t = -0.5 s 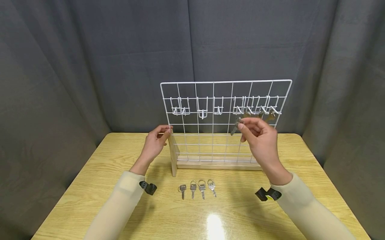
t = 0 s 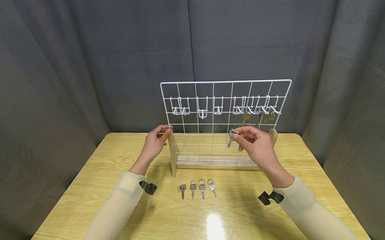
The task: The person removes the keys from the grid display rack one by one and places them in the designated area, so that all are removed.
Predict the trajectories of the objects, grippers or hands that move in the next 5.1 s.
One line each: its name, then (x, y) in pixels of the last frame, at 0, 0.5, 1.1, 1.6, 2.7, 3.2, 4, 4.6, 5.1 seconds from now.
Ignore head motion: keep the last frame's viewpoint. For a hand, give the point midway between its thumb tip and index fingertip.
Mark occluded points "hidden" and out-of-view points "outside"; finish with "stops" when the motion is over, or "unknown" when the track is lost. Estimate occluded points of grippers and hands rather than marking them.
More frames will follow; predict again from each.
silver key with ring: (231, 137) (230, 145) (229, 155) (226, 162) (224, 174) (223, 180) (224, 188) stops
right hand: (232, 134) (230, 141) (229, 150) (226, 156) (224, 167) (225, 173) (224, 181) stops

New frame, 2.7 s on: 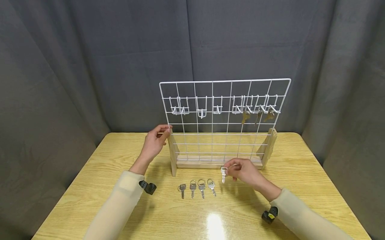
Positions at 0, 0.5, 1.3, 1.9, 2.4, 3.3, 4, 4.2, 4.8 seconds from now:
silver key with ring: (224, 174) (223, 180) (224, 187) stops
right hand: (224, 167) (225, 173) (224, 180) (225, 180) (226, 178) (229, 163) (231, 153) (233, 150) (239, 138)

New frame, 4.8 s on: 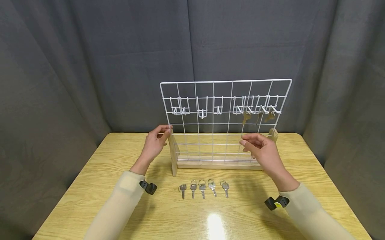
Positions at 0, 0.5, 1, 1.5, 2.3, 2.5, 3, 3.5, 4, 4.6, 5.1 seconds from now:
silver key with ring: (246, 117) (246, 117) (246, 117) (246, 117) (243, 118) (243, 118) (245, 120) (246, 124) (248, 124) (245, 134) (243, 141)
right hand: (240, 138) (244, 129) (248, 123) (247, 120) (243, 118) (243, 118) (246, 119) (248, 121) (250, 122) (246, 129) (243, 135)

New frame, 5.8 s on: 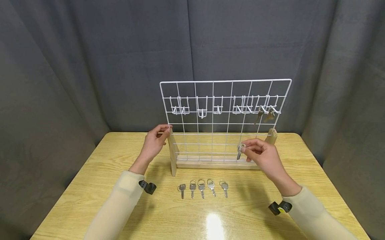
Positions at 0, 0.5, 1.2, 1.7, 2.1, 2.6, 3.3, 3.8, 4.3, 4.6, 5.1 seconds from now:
silver key with ring: (240, 151) (239, 158) (239, 167) (237, 177) (237, 182) (236, 186) stops
right hand: (240, 145) (239, 153) (238, 162) (238, 170) (237, 174) (236, 179) (235, 179) (237, 178) (240, 171) (241, 168) (242, 160)

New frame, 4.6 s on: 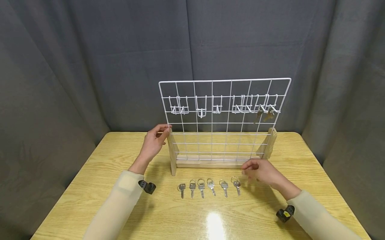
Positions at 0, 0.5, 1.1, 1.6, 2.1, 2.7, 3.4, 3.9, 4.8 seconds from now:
right hand: (240, 167) (241, 160) (244, 152) (247, 143) (249, 134) (255, 123) (255, 118) stops

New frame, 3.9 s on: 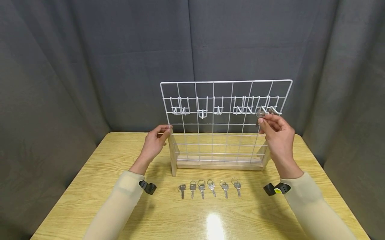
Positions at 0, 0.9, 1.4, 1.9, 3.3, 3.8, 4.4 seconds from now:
silver key with ring: (259, 116) (260, 119) (261, 123) (262, 125) (253, 146) (252, 154) (250, 166)
right hand: (257, 118) (259, 119) (261, 121) (262, 122) (252, 142) (251, 149) (250, 159)

